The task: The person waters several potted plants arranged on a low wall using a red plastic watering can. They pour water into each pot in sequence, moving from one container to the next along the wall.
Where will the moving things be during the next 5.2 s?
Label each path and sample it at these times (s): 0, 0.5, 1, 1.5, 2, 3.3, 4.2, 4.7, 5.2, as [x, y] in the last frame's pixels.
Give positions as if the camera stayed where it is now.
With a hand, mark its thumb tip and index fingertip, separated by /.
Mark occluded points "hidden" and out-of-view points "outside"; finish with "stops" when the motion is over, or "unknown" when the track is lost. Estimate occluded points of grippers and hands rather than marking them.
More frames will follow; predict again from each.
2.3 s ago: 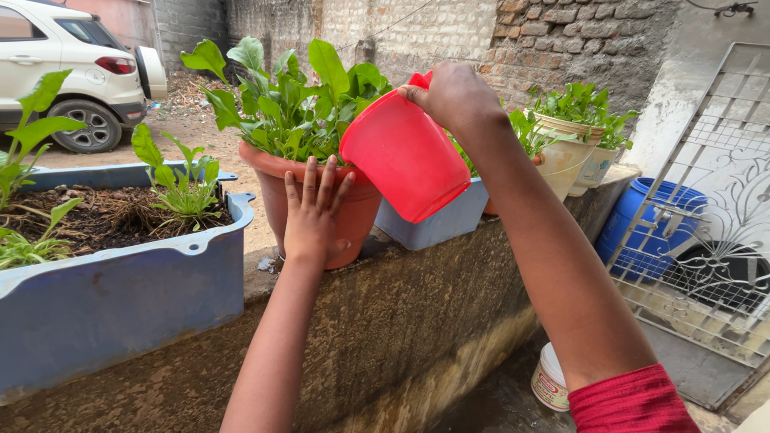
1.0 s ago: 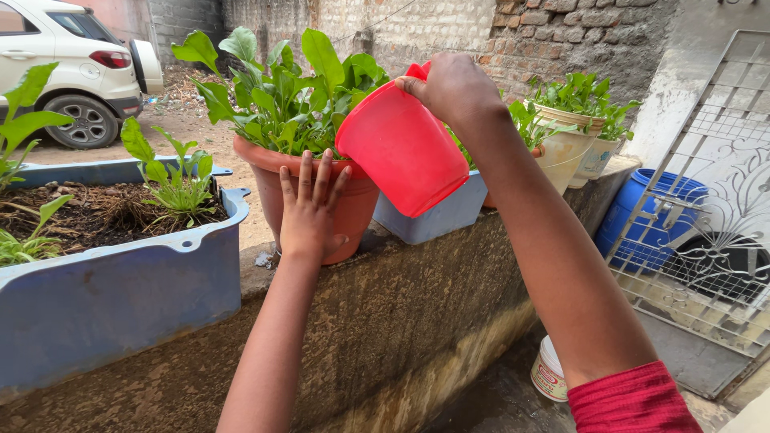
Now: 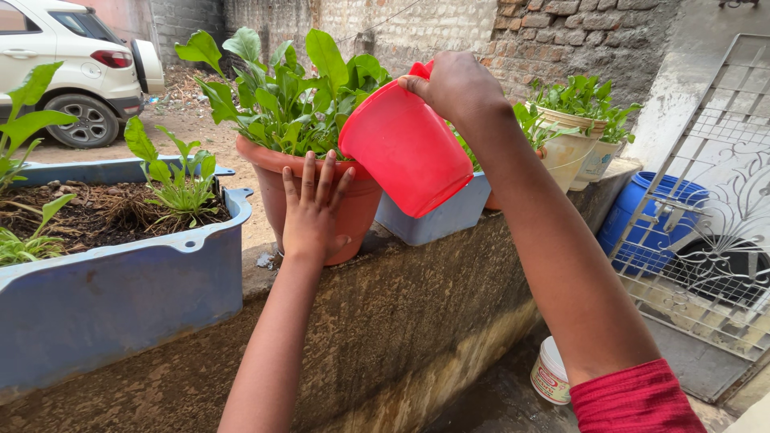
red plastic mug: [405, 147] [405, 145] [407, 145] [407, 144] [407, 146] [407, 145] [409, 147] [420, 197] [382, 280]
right hand: [400, 84]/[440, 81] [402, 84]/[440, 81] [401, 82]/[440, 78] [403, 82]/[440, 79] [403, 84]/[442, 81] [406, 83]/[449, 85] [412, 84]/[451, 86] [468, 160]/[467, 180] [459, 280]/[447, 282]

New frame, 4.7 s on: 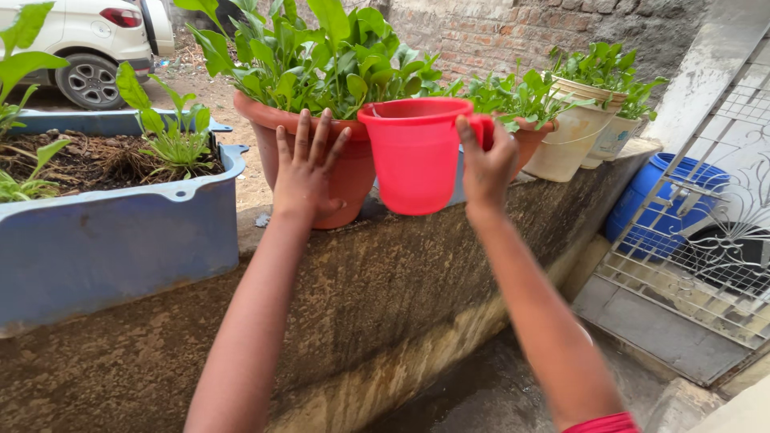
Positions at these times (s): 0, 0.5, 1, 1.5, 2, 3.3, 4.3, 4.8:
red plastic mug: [415, 154] [370, 229] [291, 357] [289, 309] [317, 273] [328, 105] stops
left hand: [341, 203]/[347, 127] [377, 280]/[285, 190] [229, 364]/[219, 284] [319, 368]/[203, 292] [339, 248]/[245, 211] [382, 45]/[323, 8] [389, 43]/outside [388, 45]/outside
right hand: [466, 115]/[464, 138] [446, 233]/[436, 237] [364, 339]/[357, 274] [319, 320]/[348, 292] [378, 266]/[368, 232] [361, 163]/[383, 117] stops

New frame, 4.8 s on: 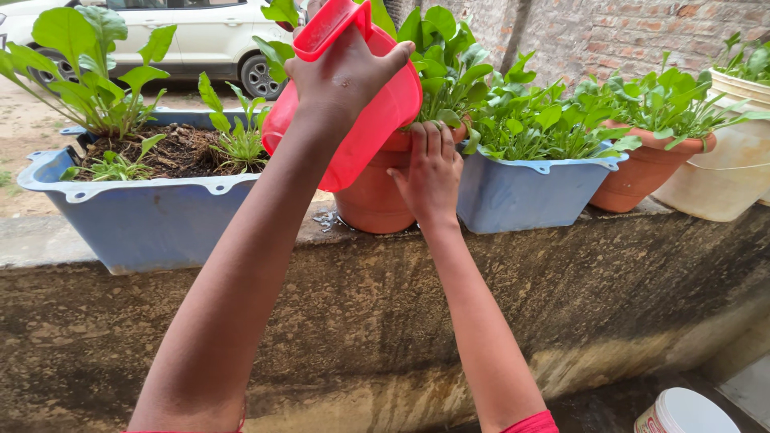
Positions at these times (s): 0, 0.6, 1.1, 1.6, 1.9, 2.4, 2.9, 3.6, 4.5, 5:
red plastic mug: [345, 108] [345, 106] [344, 107] [345, 108] [345, 106] [346, 104] [346, 105] [346, 105] [347, 104] [332, 119]
left hand: [408, 50]/[340, 3] [408, 50]/[340, 2] [407, 52]/[336, 2] [409, 54]/[339, 1] [411, 53]/outside [412, 54]/[344, 1] [412, 53]/[345, 4] [414, 54]/[349, 2] [416, 53]/[348, 3] [372, 60]/[303, 44]

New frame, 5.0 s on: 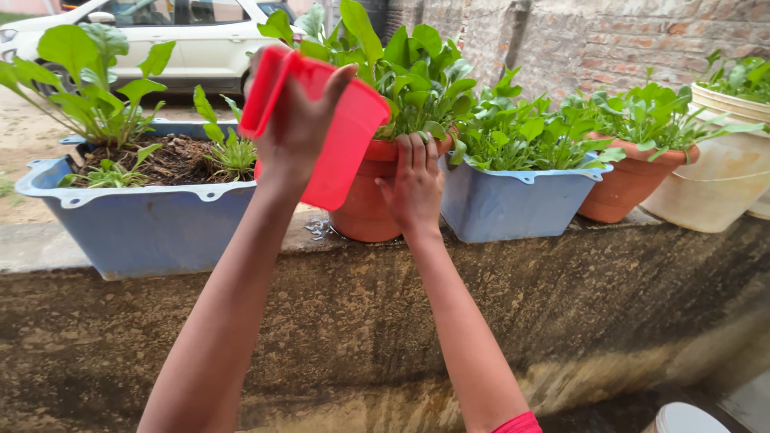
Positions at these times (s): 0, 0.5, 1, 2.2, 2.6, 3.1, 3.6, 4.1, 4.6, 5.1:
red plastic mug: [319, 130] [319, 208] [402, 291] [484, 195] [462, 155] [446, 125] [436, 119] stops
left hand: [356, 76]/[292, 60] [310, 168]/[249, 147] [432, 288]/[371, 242] [391, 203]/[377, 134] [374, 199]/[368, 134] [376, 195]/[364, 132] [370, 193]/[359, 131] [347, 187]/[365, 136] [352, 182]/[366, 136] [354, 181]/[365, 137]
right hand: [378, 181]/[401, 137] [373, 186]/[396, 132] [435, 323]/[419, 283] [551, 152]/[551, 167] [494, 83]/[519, 106] [458, 52]/[494, 53] [439, 44]/[479, 51] [425, 47]/[484, 69] [422, 48]/[476, 63] [419, 49]/[458, 38]

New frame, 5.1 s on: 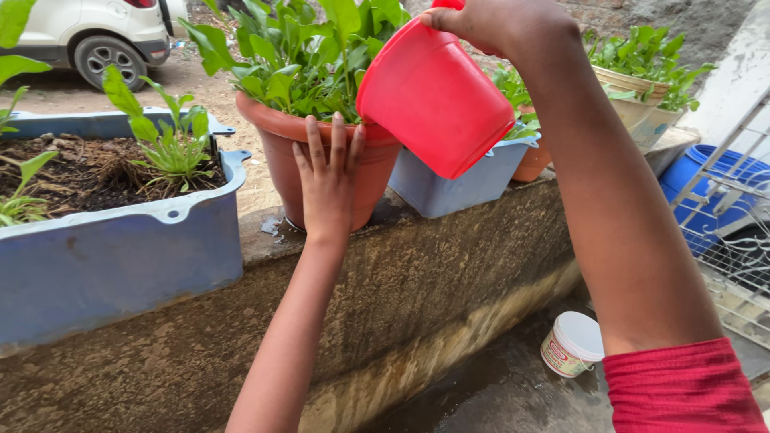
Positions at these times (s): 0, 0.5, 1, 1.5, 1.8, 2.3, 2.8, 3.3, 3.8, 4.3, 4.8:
red plastic mug: [434, 97] [436, 96] [437, 95] [437, 94] [437, 93] [437, 94] [434, 95] [435, 93] [434, 94] [434, 96] [449, 134]
right hand: [430, 24]/[459, 13] [428, 22]/[459, 9] [426, 22]/[464, 17] [426, 20]/[462, 7] [423, 18]/[458, 5] [422, 16]/[462, 8] [421, 17]/[466, 12] [419, 17]/[462, 9] [418, 17]/[463, 9] [420, 17]/[462, 9] [478, 64]/[503, 83]

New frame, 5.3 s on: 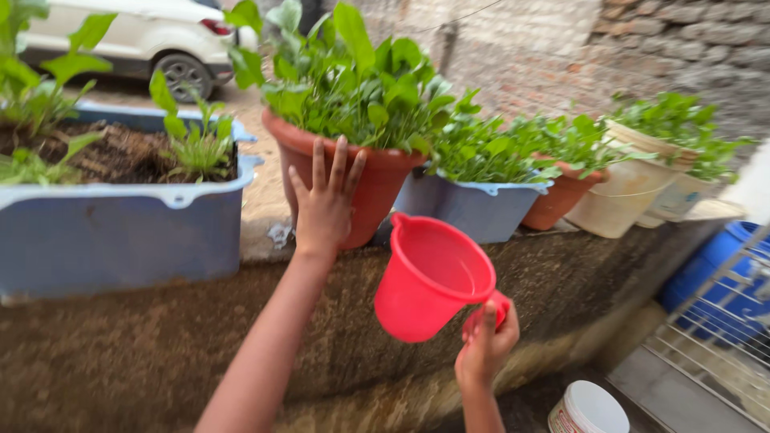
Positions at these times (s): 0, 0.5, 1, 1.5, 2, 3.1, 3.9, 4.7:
red plastic mug: [431, 277] [403, 363] [408, 421] [392, 368] [340, 281] [327, 112] [332, 100] [342, 101]
left hand: [353, 204]/[361, 148] [396, 407]/[371, 359] [351, 432]/[350, 375] [361, 422]/[344, 379] [320, 253]/[280, 261] [366, 48]/[314, 23] [374, 27]/[322, 9] [382, 32]/[334, 9]
right hand: [495, 302]/[485, 308] [457, 386]/[454, 391] [459, 428]/[447, 341] [408, 404]/[430, 350] [415, 261]/[403, 245] [381, 185]/[402, 139] stops

